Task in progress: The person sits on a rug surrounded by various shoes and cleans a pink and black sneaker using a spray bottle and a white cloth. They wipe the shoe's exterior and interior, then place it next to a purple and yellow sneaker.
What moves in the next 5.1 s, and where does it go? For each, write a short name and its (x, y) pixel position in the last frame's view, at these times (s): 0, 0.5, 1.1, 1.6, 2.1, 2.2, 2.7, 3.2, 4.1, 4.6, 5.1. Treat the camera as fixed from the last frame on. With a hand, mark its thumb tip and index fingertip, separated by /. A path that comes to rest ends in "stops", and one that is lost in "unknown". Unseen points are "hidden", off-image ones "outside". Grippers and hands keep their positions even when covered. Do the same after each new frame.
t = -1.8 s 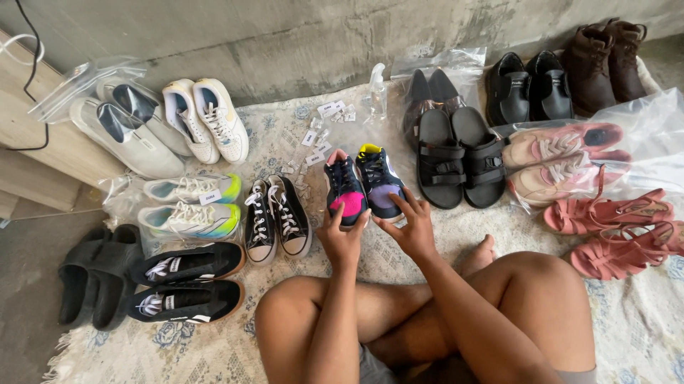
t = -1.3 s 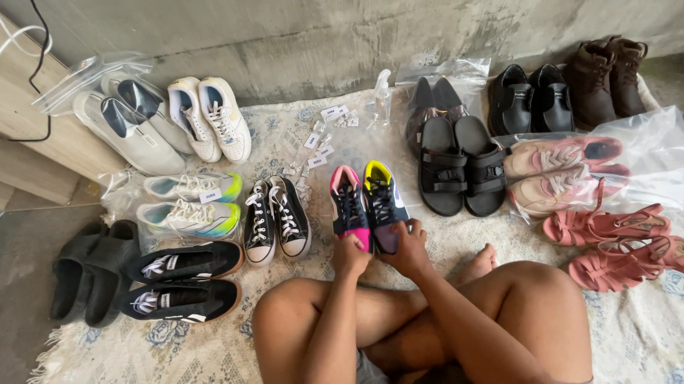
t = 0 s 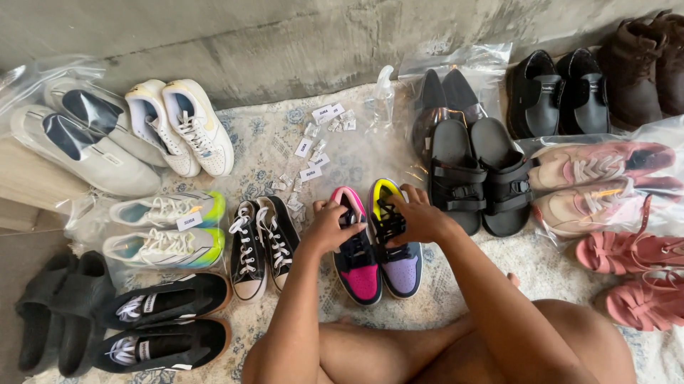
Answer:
pink and black sneaker: (354, 247) (355, 250) (355, 250) (350, 232) (359, 244) (358, 250) (360, 252) (361, 258) (362, 246) (361, 242) (361, 241)
purple and yellow sneaker: (395, 240) (396, 241) (395, 242) (396, 228) (402, 243) (400, 251) (398, 256) (406, 252) (408, 244) stops
left hand: (364, 229)/(348, 217) (359, 244)/(351, 226) (377, 240)/(349, 222) (372, 244)/(348, 233) (378, 243)/(355, 229) (375, 246)/(354, 228) (376, 242)/(340, 217) (362, 239)/(366, 218) (371, 236)/(352, 209) (368, 237)/(345, 208) (375, 239)/(350, 210)
right hand: (387, 248)/(390, 205) (388, 247)/(393, 214) (375, 248)/(387, 208) (380, 252)/(403, 226) (386, 256)/(406, 223) (387, 257)/(405, 221) (375, 259)/(396, 214) (395, 239)/(398, 206) (421, 220)/(425, 190) (423, 221)/(432, 186) (410, 231)/(426, 188)

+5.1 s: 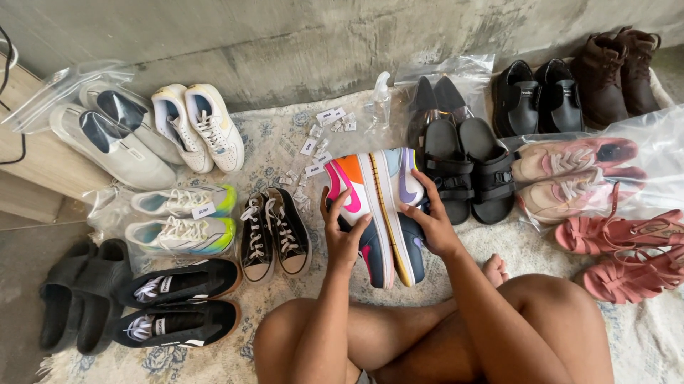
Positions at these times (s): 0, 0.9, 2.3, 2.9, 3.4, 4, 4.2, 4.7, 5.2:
pink and black sneaker: (359, 217) (359, 228) (361, 230) (361, 230) (322, 178) (271, 122) (264, 116) stops
purple and yellow sneaker: (402, 214) (398, 227) (401, 231) (393, 231) (353, 171) (296, 110) (291, 104) (294, 103) (289, 100)
left hand: (371, 215)/(350, 190) (375, 224)/(373, 204) (372, 234)/(353, 221) (406, 246)/(354, 223) (367, 197)/(321, 179) (319, 166)/(293, 149) (330, 180)/(314, 165) (325, 175)/(312, 161) (322, 179)/(315, 165)
right hand: (402, 205)/(415, 169) (382, 227)/(381, 194) (363, 216)/(384, 197) (364, 191)/(374, 205) (317, 135)/(347, 152) (270, 83)/(288, 93) (266, 81)/(283, 88) (272, 92)/(281, 88) (259, 91)/(285, 76)

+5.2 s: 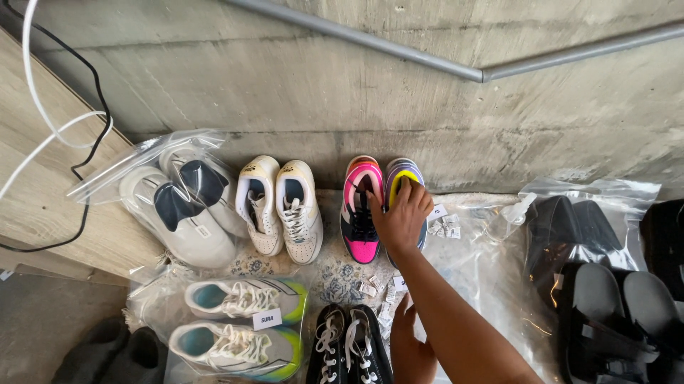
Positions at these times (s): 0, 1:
purple and yellow sneaker: (405, 211) (414, 225)
left hand: (434, 325)/(423, 298) outside
right hand: (371, 193)/(405, 179) (494, 380)/(487, 362)

